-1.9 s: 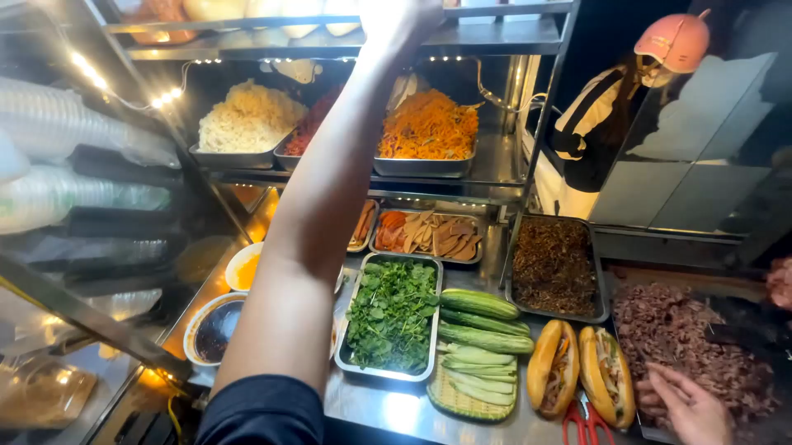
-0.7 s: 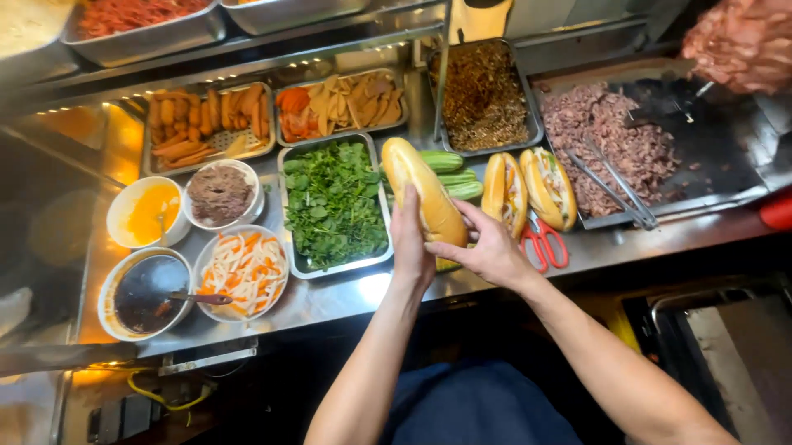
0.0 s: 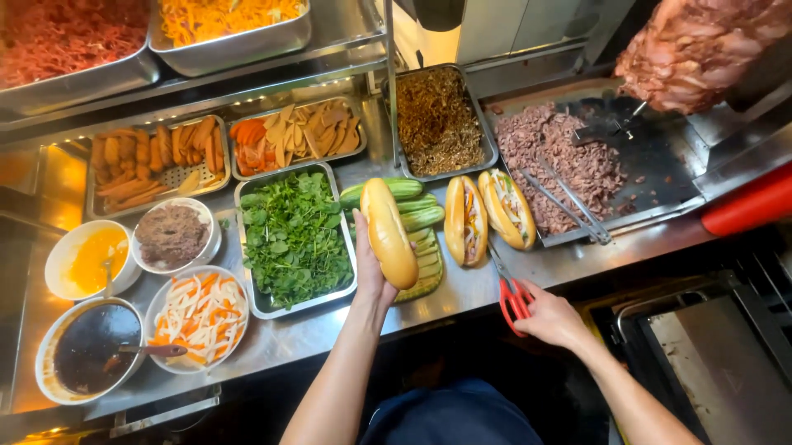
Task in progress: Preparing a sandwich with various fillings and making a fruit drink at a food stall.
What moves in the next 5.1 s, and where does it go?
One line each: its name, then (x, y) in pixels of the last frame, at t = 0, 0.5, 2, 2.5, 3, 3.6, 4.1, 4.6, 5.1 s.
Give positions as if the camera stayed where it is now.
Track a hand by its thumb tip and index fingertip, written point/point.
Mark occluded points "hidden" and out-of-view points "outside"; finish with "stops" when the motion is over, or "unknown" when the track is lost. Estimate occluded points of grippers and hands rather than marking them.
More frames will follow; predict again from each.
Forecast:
baguette roll: (389, 234) (369, 193) (389, 214) (380, 226) (387, 233) (359, 247) (317, 259) (337, 201) (247, 204)
red-handled scissors: (509, 284) (465, 303) (434, 252) (479, 271) (496, 269) (487, 265) stops
left hand: (355, 209)/(391, 216) (332, 175)/(365, 176) (375, 212)/(363, 187) (355, 216)/(368, 208) (378, 229)/(378, 209) (370, 290)/(337, 227) (289, 275)/(273, 223) (333, 238)/(322, 185) (242, 258)/(257, 223)
right hand: (512, 327)/(517, 283) (473, 323)/(447, 316) (439, 242)/(433, 277) (478, 285)/(467, 280) (494, 282)/(503, 261) (364, 280)/(372, 195) (340, 259)/(350, 190) (340, 231)/(343, 169) (270, 225)/(259, 158)

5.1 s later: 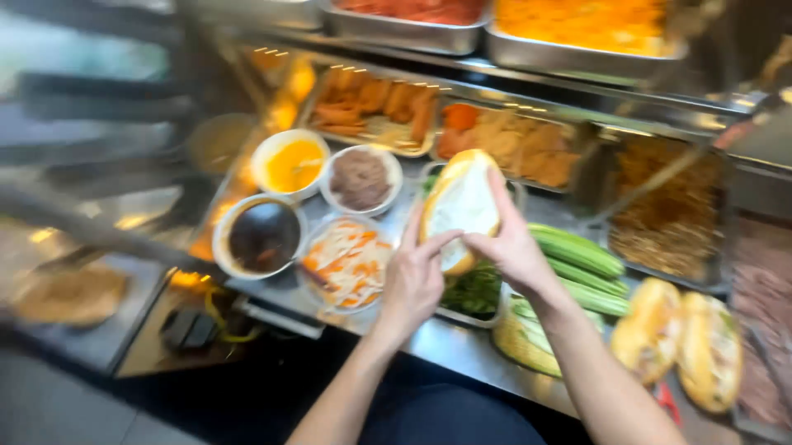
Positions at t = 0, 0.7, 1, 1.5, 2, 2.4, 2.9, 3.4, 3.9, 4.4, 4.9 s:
baguette roll: (460, 208) (214, 231) (209, 225) (211, 226) (241, 201) (246, 188) (242, 186) (226, 196) (213, 201) (253, 195) (261, 206)
metal butter spoon: (292, 183) (288, 181) (286, 166) (254, 180) (249, 174) (229, 231) (235, 200) (262, 167) (232, 175) stops
metal pâté spoon: hidden (370, 215) (370, 215) (370, 215) (370, 215) (370, 215) (367, 214) (364, 213) (361, 213) (371, 208) (355, 209)
left hand: (432, 258)/(464, 234) (238, 268)/(189, 225) (236, 268)/(185, 221) (215, 260)/(191, 220) (250, 238)/(226, 186) (255, 245)/(232, 184) (257, 244)/(220, 181) (247, 250)/(201, 191) (220, 237)/(196, 195) (263, 235)/(233, 190) (280, 253)/(236, 198)
right hand: (465, 235)/(491, 167) (303, 218)/(292, 203) (302, 171)/(304, 170) (282, 181)/(282, 183) (304, 177)/(300, 174) (304, 247)/(293, 247) (310, 234)/(297, 226) (312, 186)/(308, 179) (367, 226)/(375, 191) (386, 219)/(382, 215) (376, 219)/(373, 218)

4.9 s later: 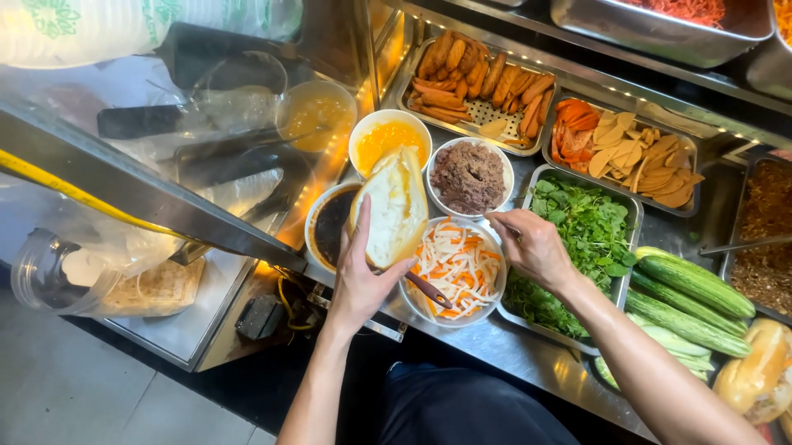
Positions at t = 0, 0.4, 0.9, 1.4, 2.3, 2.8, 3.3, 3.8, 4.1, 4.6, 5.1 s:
baguette roll: (392, 208) (399, 210) (434, 197) (429, 188) (432, 204) (402, 186) (451, 206) (737, 344) outside outside outside
metal pâté spoon: (476, 215) (513, 207) (470, 190) (505, 213) (496, 187) (470, 258) (500, 226) hidden hidden hidden hidden
left hand: (411, 264)/(365, 195) (415, 266)/(374, 193) (446, 260)/(406, 175) (441, 259)/(406, 176) (436, 269)/(407, 189) (412, 251)/(369, 171) (455, 285)/(414, 198) (696, 390)/(704, 308) outside outside outside
right hand: (492, 226)/(486, 223) (531, 205)/(515, 204) (491, 223)/(481, 212) (536, 217)/(518, 213) (518, 215)/(503, 205) (508, 296)/(491, 289) (490, 243)/(501, 210) outside outside outside outside

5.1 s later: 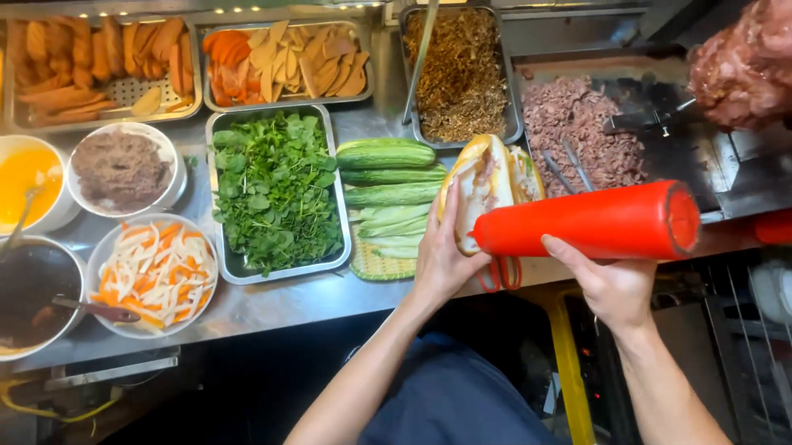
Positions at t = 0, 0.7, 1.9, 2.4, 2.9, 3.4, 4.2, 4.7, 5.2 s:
baguette roll: (478, 194) (530, 209) (373, 168) (183, 234) (210, 244) (207, 248) (232, 210) (239, 218) (183, 241)
red squeeze bottle: (584, 224) (702, 172) hidden hidden hidden hidden hidden hidden hidden
metal tongs: (568, 169) (568, 169) (583, 178) (352, 209) (351, 203) (353, 219) (315, 227) (315, 226) (340, 217)
bunch of cilantro: hidden hidden hidden hidden hidden hidden (212, 203) (254, 239) (201, 247)
left hand: (492, 256)/(454, 182) (535, 263)/(501, 186) (407, 208)/(335, 168) (241, 256)/(138, 253) (265, 271)/(165, 258) (263, 274)/(161, 263) (298, 232)/(180, 229) (314, 251)/(190, 230) (251, 258)/(127, 265)
right hand: (550, 243)/(579, 220) (685, 175)/(722, 160) (586, 200)/(607, 193) (382, 226)/(372, 197) (385, 213)/(371, 193) (379, 235)/(371, 215) (349, 243)/(342, 214) (356, 243)/(339, 214) (373, 235)/(361, 207)

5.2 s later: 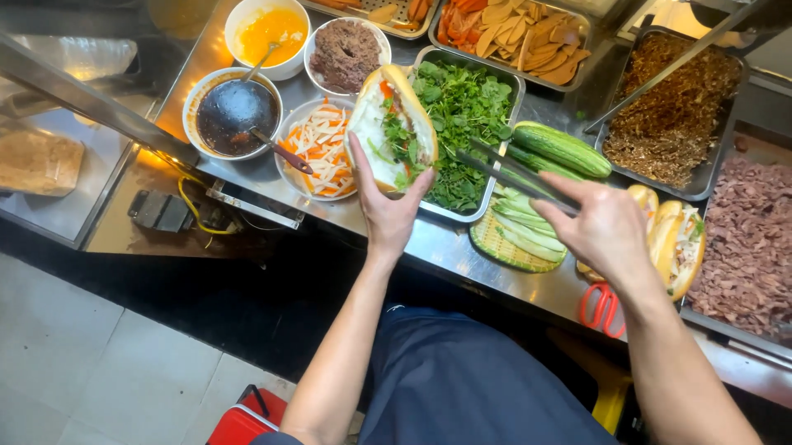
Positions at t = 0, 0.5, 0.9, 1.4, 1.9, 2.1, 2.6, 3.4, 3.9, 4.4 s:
baguette roll: (392, 130) (397, 140) (409, 138) (436, 140) (449, 149) (462, 151) (471, 149) (464, 138) (489, 127) (440, 103)
metal tongs: (520, 177) (529, 172) (543, 172) (514, 151) (596, 225) (574, 223) (575, 217) (625, 175) (578, 149) (513, 134)
bunch of cilantro: (401, 142) (405, 150) (417, 152) (444, 155) (454, 163) (467, 162) (474, 163) (466, 150) (480, 139) (433, 113)
leafy herb sprig: hidden hidden (468, 108) (436, 114) (454, 125) (468, 126) (478, 125) (471, 113) hidden hidden
cucumber slice: hidden hidden hidden hidden hidden hidden (533, 198) (535, 138) (505, 130) (452, 105)
left hand: (431, 172)/(345, 128) (430, 183)/(357, 140) (441, 182)/(367, 135) (475, 187)/(393, 140) (475, 201)/(408, 143) (486, 201)/(422, 141) (492, 198)/(432, 139) (483, 180)/(433, 123) (507, 180)/(451, 112) (462, 150)/(404, 90)
right hand: (537, 207)/(538, 179) (546, 198)/(548, 178) (564, 200)/(565, 178) (529, 191)/(545, 156) (617, 251)/(618, 222) (610, 255)/(607, 225) (606, 236)/(603, 210) (645, 208)/(653, 181) (590, 185)/(604, 151) (522, 174)/(530, 139)

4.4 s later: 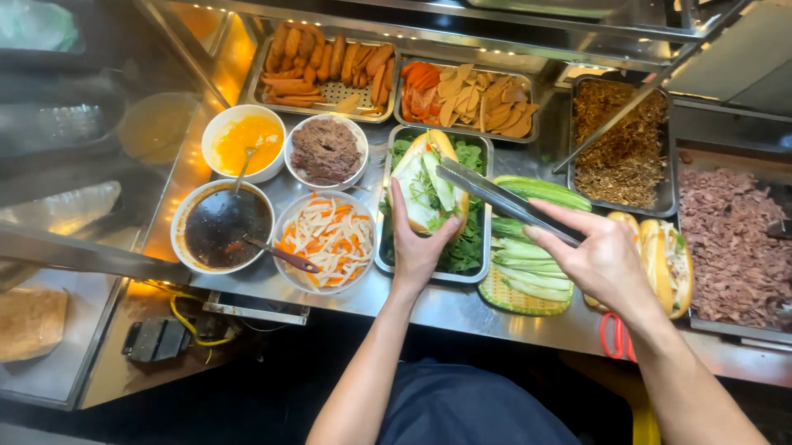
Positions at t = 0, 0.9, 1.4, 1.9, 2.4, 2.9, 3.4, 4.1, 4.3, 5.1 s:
baguette roll: (429, 183) (385, 186) (269, 165) (327, 119) (403, 118) (375, 125) (362, 119) (358, 112) (360, 114) (374, 117)
metal tongs: (510, 204) (415, 107) (369, 90) (369, 120) (507, 131) (444, 112) (462, 116) (459, 121) (458, 120) (536, 114)
bunch of cilantro: (424, 193) (377, 199) (265, 178) (335, 137) (404, 133) (379, 139) (367, 133) stops
cucumber slice: (438, 180) (396, 187) (284, 164) (354, 138) (420, 133) (390, 138) (380, 129) (376, 122) (378, 124) (397, 132)
pale pork roll slice: (348, 104) (348, 104) (342, 97) (333, 87) (407, 102) (372, 107) (362, 101) (359, 93) (361, 95) (372, 94)
red-edged ham slice: hidden hidden hidden hidden hidden hidden hidden (404, 84) (402, 83) (380, 126)
left hand: (461, 222)/(392, 176) (414, 237)/(342, 173) (317, 198)/(229, 161) (365, 169)/(290, 106) (435, 168)/(362, 107) (415, 164)/(332, 120) (401, 155)/(323, 109) (393, 150)/(318, 101) (397, 153)/(322, 103) (411, 159)/(334, 107)
right hand: (528, 240)/(526, 206) (433, 129)/(428, 107) (388, 113)/(387, 94) (384, 153)/(389, 122) (508, 158)/(520, 140) (452, 134)/(459, 120) (464, 139)/(471, 127) (479, 140)/(480, 123) (477, 142)/(477, 123) (539, 138)/(557, 124)

